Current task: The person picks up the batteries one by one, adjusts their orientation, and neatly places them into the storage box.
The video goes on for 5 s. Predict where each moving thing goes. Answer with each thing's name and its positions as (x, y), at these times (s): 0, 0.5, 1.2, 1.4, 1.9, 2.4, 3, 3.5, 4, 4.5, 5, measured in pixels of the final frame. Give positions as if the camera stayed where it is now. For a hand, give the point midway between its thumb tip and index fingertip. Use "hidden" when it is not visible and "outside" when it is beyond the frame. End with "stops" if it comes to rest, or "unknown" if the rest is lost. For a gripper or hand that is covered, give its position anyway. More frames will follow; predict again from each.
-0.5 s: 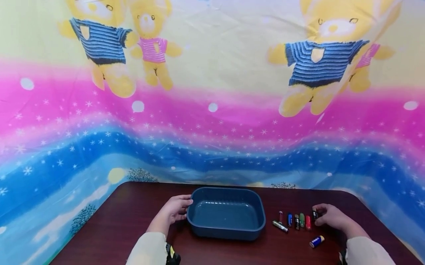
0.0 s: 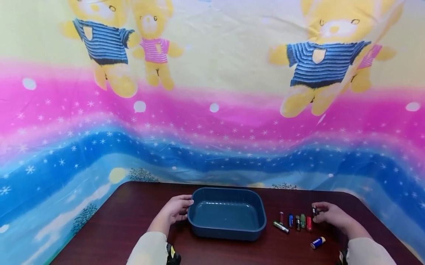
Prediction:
black battery: (315, 210) (313, 203) (295, 201) (290, 199) (280, 193) (276, 188) (269, 183) (261, 182) (254, 180) (246, 178) (237, 179)

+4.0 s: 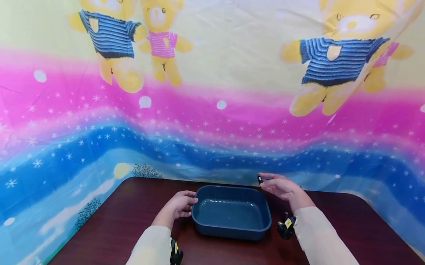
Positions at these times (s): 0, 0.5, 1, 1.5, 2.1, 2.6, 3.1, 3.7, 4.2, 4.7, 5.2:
black battery: (260, 180) (252, 177) (243, 178) (239, 181) (232, 185) (227, 187) (220, 196) (214, 202) (207, 203) (207, 205) (206, 206)
right hand: (263, 180) (255, 177) (245, 177) (241, 179) (234, 185) (230, 187) (221, 197) (215, 204) (209, 205) stops

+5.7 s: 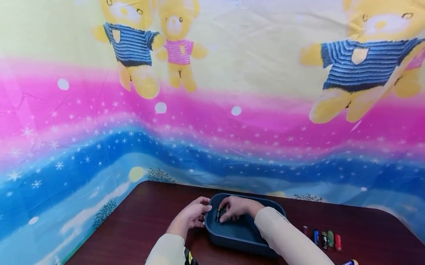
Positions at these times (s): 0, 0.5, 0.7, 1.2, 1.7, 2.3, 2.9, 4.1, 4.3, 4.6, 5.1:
green and silver battery: hidden hidden hidden (306, 245) (306, 245) (306, 245) (306, 244) (298, 217) (297, 216) (294, 211) (291, 209)
right hand: (222, 215) (229, 206) (234, 199) (269, 194) (301, 223) (310, 247) (309, 246) (300, 219) (299, 218) (297, 212) (295, 208)

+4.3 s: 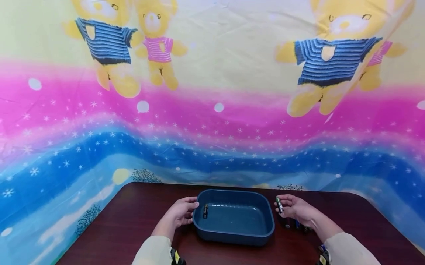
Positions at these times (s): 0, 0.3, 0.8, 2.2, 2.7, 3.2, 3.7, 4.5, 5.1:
green and silver battery: (280, 205) (277, 200) (274, 198) (251, 174) (238, 180) (233, 186) (228, 194) (225, 204) (220, 208)
right hand: (281, 206) (279, 201) (277, 198) (254, 174) (240, 179) (235, 186) (230, 196) (227, 205) (222, 210)

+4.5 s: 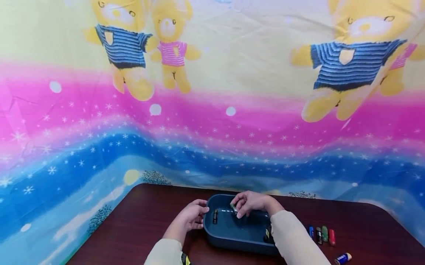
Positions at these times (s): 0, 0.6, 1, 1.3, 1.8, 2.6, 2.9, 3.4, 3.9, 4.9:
green and silver battery: (234, 209) (230, 213) (225, 216) (222, 216) stops
right hand: (236, 211) (232, 215) (227, 216) (224, 217) (222, 217) (223, 214) (234, 196) (275, 194) (301, 222) (305, 231)

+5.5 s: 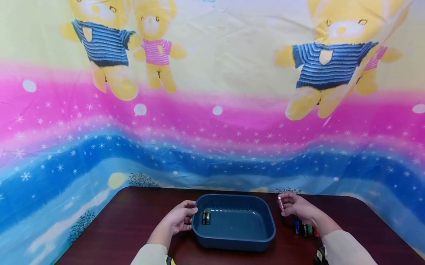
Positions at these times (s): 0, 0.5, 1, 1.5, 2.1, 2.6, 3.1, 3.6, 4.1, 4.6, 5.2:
slim pink battery: (281, 204) (278, 202) (275, 193) (267, 187) (255, 181) (249, 181) (241, 181) (236, 186) (228, 195) (225, 202) (217, 212)
right hand: (283, 207) (280, 204) (276, 195) (270, 188) (258, 182) (252, 181) (244, 182) (238, 188) (231, 197) (227, 204) (220, 215)

